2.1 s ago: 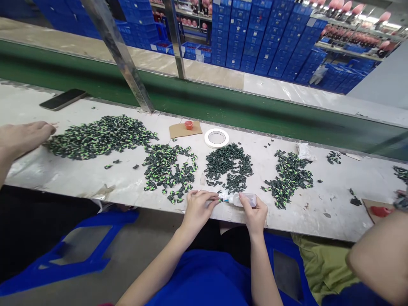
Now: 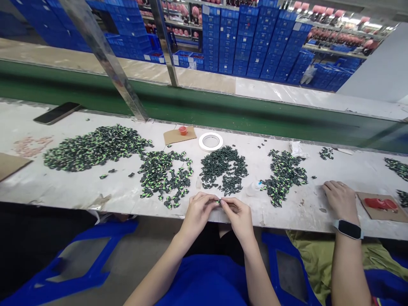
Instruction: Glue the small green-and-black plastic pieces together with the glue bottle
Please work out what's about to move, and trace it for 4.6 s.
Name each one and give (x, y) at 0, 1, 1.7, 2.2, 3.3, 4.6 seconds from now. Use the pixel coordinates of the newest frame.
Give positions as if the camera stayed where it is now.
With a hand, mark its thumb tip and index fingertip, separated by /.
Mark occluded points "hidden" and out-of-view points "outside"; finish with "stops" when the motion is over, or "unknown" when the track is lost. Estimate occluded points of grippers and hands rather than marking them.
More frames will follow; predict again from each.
glue bottle with blue tip: (254, 189) (254, 189) (254, 189) (256, 189) (251, 200) (234, 200)
green-and-black plastic piece: (219, 201) (228, 212) (258, 205) hidden hidden hidden
green-and-black plastic piece: hidden hidden hidden (184, 193) (211, 201) (211, 201)
left hand: (214, 202)/(219, 201) (225, 214)/(232, 213) (213, 204)/(215, 191) (190, 191)/(190, 192) (206, 202)/(213, 198) (208, 202)/(210, 200)
right hand: (221, 201)/(219, 201) (230, 216)/(233, 204) (260, 208)/(259, 207) (247, 196)/(257, 188) (252, 196)/(251, 204) (232, 195)/(232, 204)

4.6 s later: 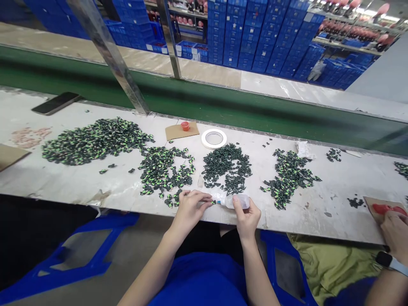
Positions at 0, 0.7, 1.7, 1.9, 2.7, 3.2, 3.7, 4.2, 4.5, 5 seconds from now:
glue bottle with blue tip: (237, 201) (241, 202) (260, 195) (260, 195) (260, 195) (260, 195) (260, 195) (260, 195) (260, 195) (256, 198)
green-and-black plastic piece: (214, 202) (213, 202) (213, 204) (214, 202) (218, 203) (226, 209) (232, 216) (282, 204) hidden hidden
left hand: (210, 202)/(212, 200) (211, 202)/(212, 200) (208, 186)/(210, 189) (214, 196)/(218, 200) (214, 202)/(218, 201) (221, 209)/(225, 206) (228, 216)/(230, 213) (189, 184)/(192, 181) (190, 181)/(197, 181) (213, 198)/(219, 198)
right hand: (235, 197)/(234, 206) (241, 197)/(240, 204) (225, 205)/(226, 197) (219, 201)/(216, 199) (221, 203)/(219, 203) (227, 211)/(231, 198) (231, 217)/(237, 211) (283, 204)/(285, 204) (253, 198)/(262, 191) (251, 202)/(257, 199)

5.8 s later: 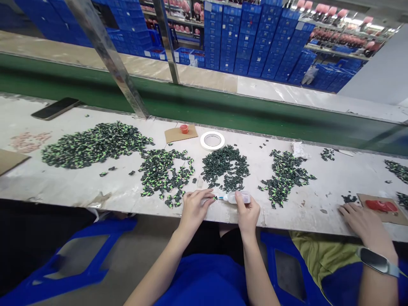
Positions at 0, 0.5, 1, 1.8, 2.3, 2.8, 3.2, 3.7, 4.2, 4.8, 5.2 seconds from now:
glue bottle with blue tip: (237, 197) (236, 197) (237, 198) (252, 198) (259, 193) stops
green-and-black plastic piece: (215, 197) (215, 197) (215, 197) (216, 200) (216, 201) (216, 201) (217, 201) (217, 201) (220, 201) (226, 204) (228, 210)
left hand: (212, 199)/(214, 192) (212, 198)/(214, 192) (213, 199)/(214, 195) (213, 200)/(215, 197) (207, 188)/(209, 188) (203, 187)/(208, 190) (221, 199)/(223, 199) (213, 201)/(217, 199) (214, 200)/(220, 201) (223, 206)/(226, 203) (224, 212)/(229, 209)
right hand: (236, 192)/(235, 198) (236, 192)/(233, 197) (237, 193)/(234, 198) (250, 196)/(249, 197) (247, 193)/(264, 191) (237, 204)/(245, 202) (221, 201)/(224, 197) (226, 200)/(224, 199) (223, 202)/(220, 201) (228, 208)/(230, 200) (227, 212)/(236, 209)

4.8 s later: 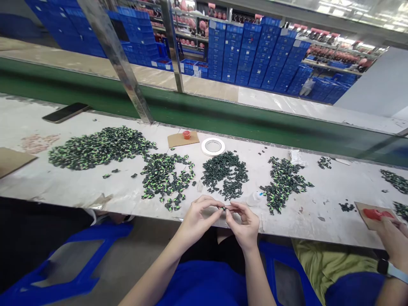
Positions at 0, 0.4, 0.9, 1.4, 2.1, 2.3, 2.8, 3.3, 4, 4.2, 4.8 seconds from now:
glue bottle with blue tip: (256, 198) (256, 198) (256, 198) (256, 199) (254, 204) (248, 203) (237, 202) (236, 202) (236, 203) (237, 204) (258, 197)
green-and-black plastic piece: (224, 208) (226, 214) (246, 215) hidden hidden hidden hidden hidden hidden hidden hidden
left hand: (221, 210)/(225, 207) (222, 216)/(227, 213) (217, 211)/(218, 200) (185, 195)/(192, 197) (215, 202)/(218, 196) (210, 204)/(216, 200) (212, 204)/(215, 200) (212, 204)/(215, 201) (211, 203)/(214, 202) (212, 204)/(215, 202) (208, 189)/(210, 190)
right hand: (226, 212)/(229, 204) (225, 216)/(234, 213) (248, 215)/(249, 217) (253, 204)/(262, 194) (249, 206)/(252, 204) (250, 201)/(246, 205) (237, 199)/(237, 207) (236, 198)/(237, 206) (236, 199)/(238, 208) (238, 199)/(240, 208) (248, 198)/(265, 194)

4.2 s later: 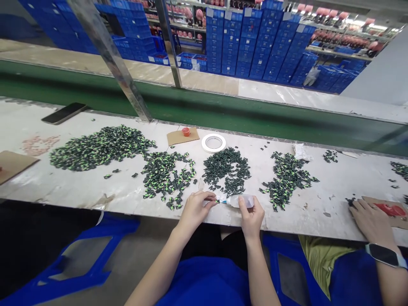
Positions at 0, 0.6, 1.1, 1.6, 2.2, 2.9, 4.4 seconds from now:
glue bottle with blue tip: (240, 201) (261, 194) stops
green-and-black plastic piece: (217, 201) (217, 202) (217, 202) (219, 202) (221, 202) (223, 204) (279, 203)
left hand: (214, 201)/(217, 200) (209, 187)/(212, 188) (213, 188)/(217, 191) (221, 204)/(229, 201) (215, 201)/(220, 201) (220, 204)/(224, 202) (203, 186)/(203, 183)
right hand: (240, 196)/(242, 206) (251, 195)/(268, 191) (234, 207)/(243, 199) (231, 202)/(230, 200) (224, 203)/(221, 201) (226, 205)/(223, 207) (277, 204)/(281, 203)

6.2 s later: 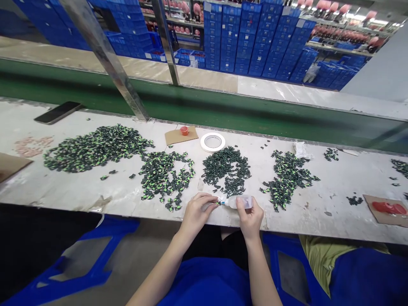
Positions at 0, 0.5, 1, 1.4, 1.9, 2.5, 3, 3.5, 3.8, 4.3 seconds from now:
glue bottle with blue tip: (239, 202) (239, 202) (240, 201) (239, 203) (257, 193) (261, 193) stops
left hand: (216, 203)/(219, 200) (216, 203)/(219, 200) (216, 203)/(219, 200) (216, 203)/(219, 200) (215, 200)/(218, 198) (214, 193)/(220, 194) (224, 204)/(228, 198) (218, 201)/(224, 202) (222, 204)/(226, 203) (225, 206)/(228, 204)
right hand: (237, 198)/(239, 207) (238, 197)/(240, 207) (239, 197)/(242, 208) (237, 198)/(241, 209) (252, 197)/(260, 194) (256, 203)/(271, 201) (229, 203)/(228, 200) (227, 203)/(224, 201) (227, 204)/(225, 202) (229, 208)/(229, 198)

